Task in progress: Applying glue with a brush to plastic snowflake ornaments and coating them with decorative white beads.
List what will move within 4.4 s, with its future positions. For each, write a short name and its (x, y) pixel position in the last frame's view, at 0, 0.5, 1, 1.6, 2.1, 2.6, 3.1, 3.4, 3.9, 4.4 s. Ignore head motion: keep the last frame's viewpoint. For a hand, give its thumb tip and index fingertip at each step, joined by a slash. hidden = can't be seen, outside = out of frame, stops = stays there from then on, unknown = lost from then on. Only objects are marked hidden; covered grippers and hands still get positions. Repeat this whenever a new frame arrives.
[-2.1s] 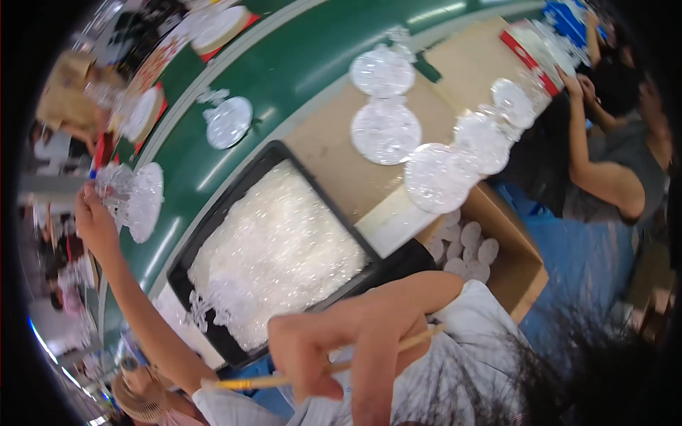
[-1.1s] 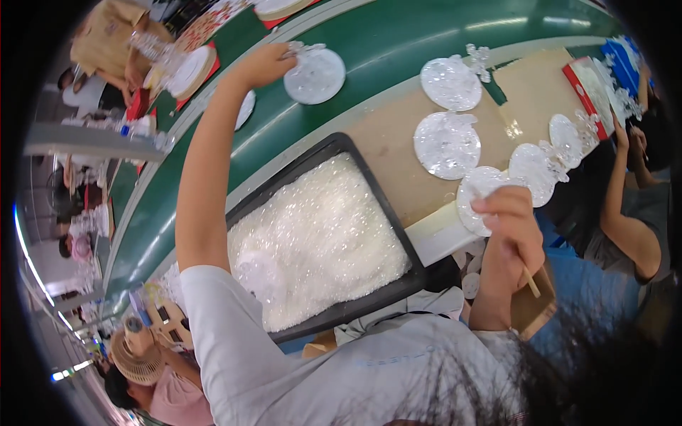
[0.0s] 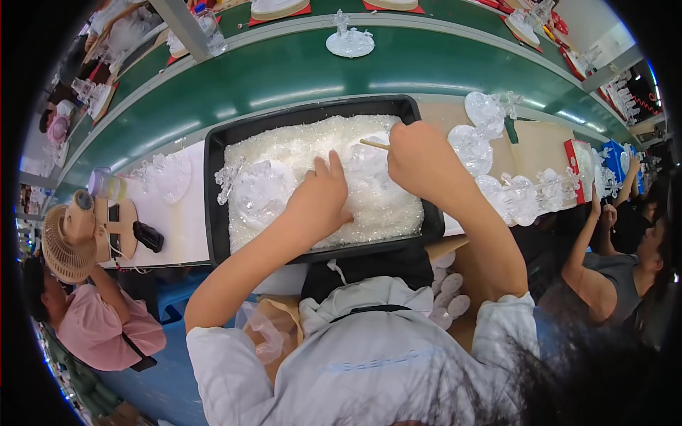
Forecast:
thin wooden glue brush: (379, 146) (403, 188) (389, 197) (371, 152) (395, 160) (395, 157) (404, 158) (403, 158) (414, 153) (406, 162)
clear snowflake ornament with round base: (373, 165) (377, 172) (374, 183) (370, 180) (373, 177) (377, 180) (381, 176) (382, 175) (381, 173) (379, 170)
left hand: (344, 213)/(329, 154) (350, 216)/(341, 158) (348, 214)/(334, 164) (347, 221)/(331, 164) (308, 169)/(315, 161) (356, 224)/(340, 183) (300, 201)/(300, 183) (299, 220)/(308, 193) (315, 242)/(315, 237) (250, 233)/(250, 213)
right hand: (401, 152)/(405, 149) (413, 188)/(415, 170) (397, 191)/(387, 176) (381, 155)/(369, 136) (397, 164)/(386, 146) (397, 158)/(387, 140) (399, 157)/(390, 140) (399, 154)/(390, 138) (403, 153)/(395, 139) (402, 158)/(391, 140)

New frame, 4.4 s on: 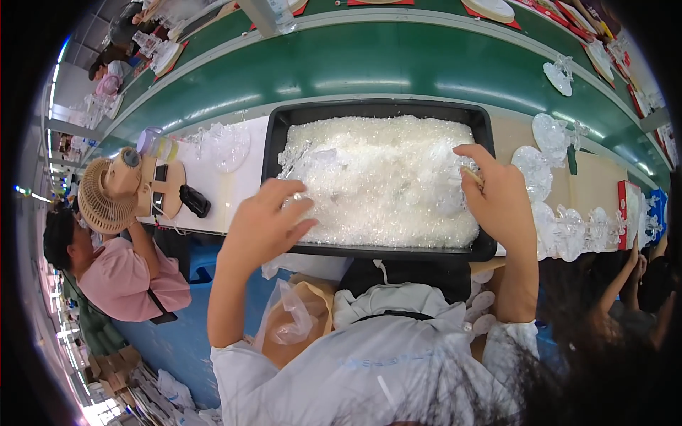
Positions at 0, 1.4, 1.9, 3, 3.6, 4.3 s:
thin wooden glue brush: (473, 177) (491, 169) (494, 207) (492, 208) (490, 179) (493, 179)
clear snowflake ornament with round base: (448, 181) (451, 165) (443, 162) (438, 168) (446, 166) (456, 158)
clear snowflake ornament with round base: (318, 170) (349, 175) (429, 202) stops
left hand: (304, 217)/(309, 198) (314, 138)/(311, 135) (409, 169)/(412, 132) (396, 159)/(401, 127) (414, 231)/(416, 207) (412, 164)/(416, 131)
right hand: (470, 172)/(462, 152) (472, 158)/(467, 147) (481, 168)/(467, 156) (484, 168)/(462, 161) (473, 155)/(458, 140) (479, 161)/(459, 146)

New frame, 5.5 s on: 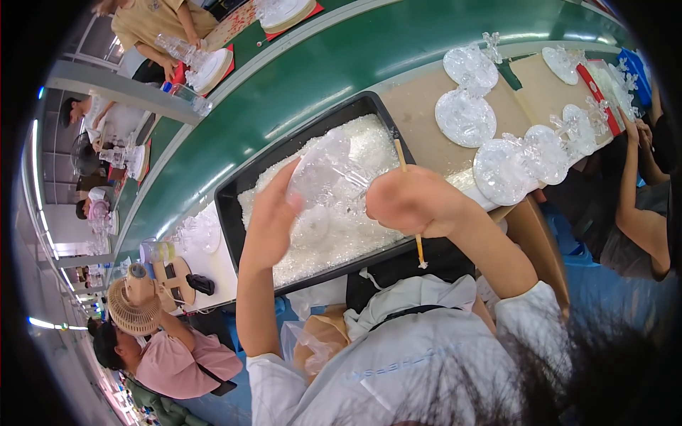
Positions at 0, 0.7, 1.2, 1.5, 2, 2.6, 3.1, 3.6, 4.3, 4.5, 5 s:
thin wooden glue brush: (410, 200) (411, 210) (413, 196) (410, 187) (390, 172) (294, 146) (346, 181) (398, 217) (382, 228) (382, 229) (377, 240)
clear snowflake ornament with round base: (336, 176) (328, 174) (331, 167) (328, 172) (331, 177) (306, 169) (331, 185) (300, 176) (290, 171) (291, 169) (296, 169)
left hand: (282, 179)/(297, 157) (197, 169)/(243, 117) (195, 191)/(228, 131) (277, 181)/(275, 137) (239, 176)/(245, 181) (339, 177)/(279, 112) (300, 166)/(277, 127) (271, 170)/(265, 152) (271, 161)/(265, 156) (274, 161)/(267, 155) (284, 164)/(274, 156)
right hand: (388, 210)/(379, 211) (387, 190)/(407, 195) (392, 215)/(407, 227) (389, 215)/(402, 227) (385, 203)/(358, 194) (312, 167)/(303, 142) (316, 129)/(314, 112) (390, 221)/(397, 217) (372, 229)/(379, 220) (371, 233)/(376, 223) (363, 243)/(367, 233)

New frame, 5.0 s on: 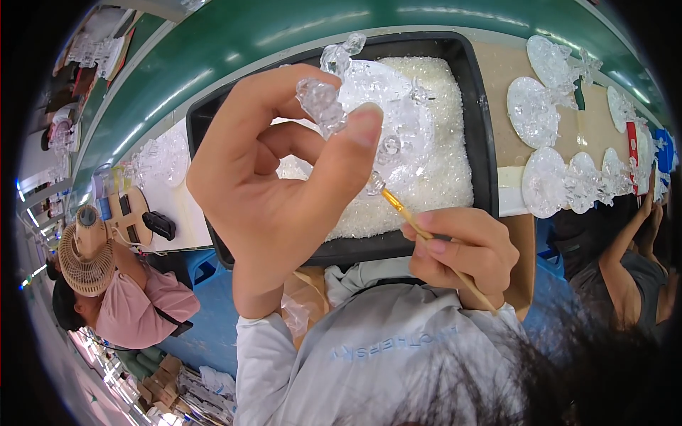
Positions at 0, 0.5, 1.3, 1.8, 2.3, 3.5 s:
thin wooden glue brush: (437, 247) (425, 251) (418, 257) (440, 255) (440, 262) (469, 228)
left hand: (351, 106)/(327, 81) (354, 115)/(328, 87) (337, 126)/(313, 87) (329, 167)/(273, 110) (308, 190)/(245, 127) (304, 169)/(276, 108)
right hand: (411, 240)/(431, 238) (399, 231)/(419, 232) (394, 250)/(414, 248) (409, 253)/(432, 248) (402, 271)/(435, 256) (433, 229)/(457, 213)

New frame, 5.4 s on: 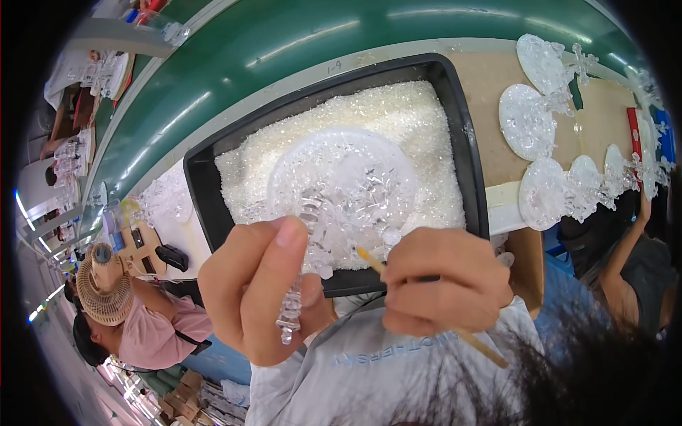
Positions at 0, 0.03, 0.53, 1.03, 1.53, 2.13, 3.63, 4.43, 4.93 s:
thin wooden glue brush: (428, 305) (429, 293) (405, 311) (391, 309) (431, 285) (441, 286) (421, 301) (450, 293) (439, 303)
clear snowflake ornament with round base: (336, 208) (337, 207) (343, 208) (346, 210) (345, 214) (332, 228) (339, 235) (337, 231) (331, 231)
left hand: (298, 258)/(287, 219) (296, 257)/(285, 218) (286, 272)/(259, 228) (286, 271)/(258, 222) (282, 233)/(259, 200) (268, 255)/(243, 213) (284, 272)/(245, 223) (264, 276)/(227, 222) (259, 272)/(223, 224)
right hand: (395, 283)/(401, 282) (392, 288)/(395, 290) (383, 304)/(390, 296) (379, 289)/(374, 300) (390, 282)/(418, 278) (403, 268)/(416, 270) (386, 297)/(395, 280) (409, 281)/(426, 283) (394, 299)/(425, 298)

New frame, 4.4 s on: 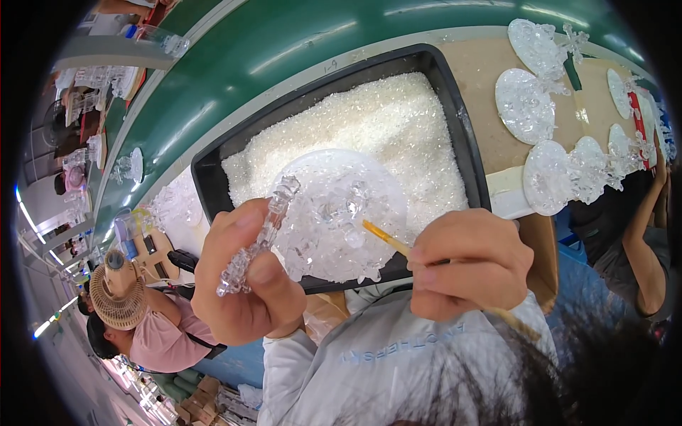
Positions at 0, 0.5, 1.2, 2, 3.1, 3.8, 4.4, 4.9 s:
thin wooden glue brush: (448, 277) (436, 287) (437, 283) (432, 289) (420, 304) (425, 281) (446, 282) (438, 283)
clear snowflake ornament with round base: (328, 218) (323, 218) (323, 213) (323, 216) (293, 210) (304, 215) stops
left hand: (259, 262)/(226, 215) (256, 259)/(223, 217) (254, 257)/(221, 213) (264, 264)/(230, 220) (243, 266)/(209, 238) (224, 277)/(193, 244) (211, 282)/(188, 242) (192, 291)/(183, 252)
right hand: (407, 267)/(420, 266) (392, 286)/(419, 281) (395, 295)/(417, 280) (399, 293)/(412, 281) (392, 330)/(408, 321) (391, 289)/(413, 286) (406, 305)/(435, 294) (402, 291)/(430, 286)

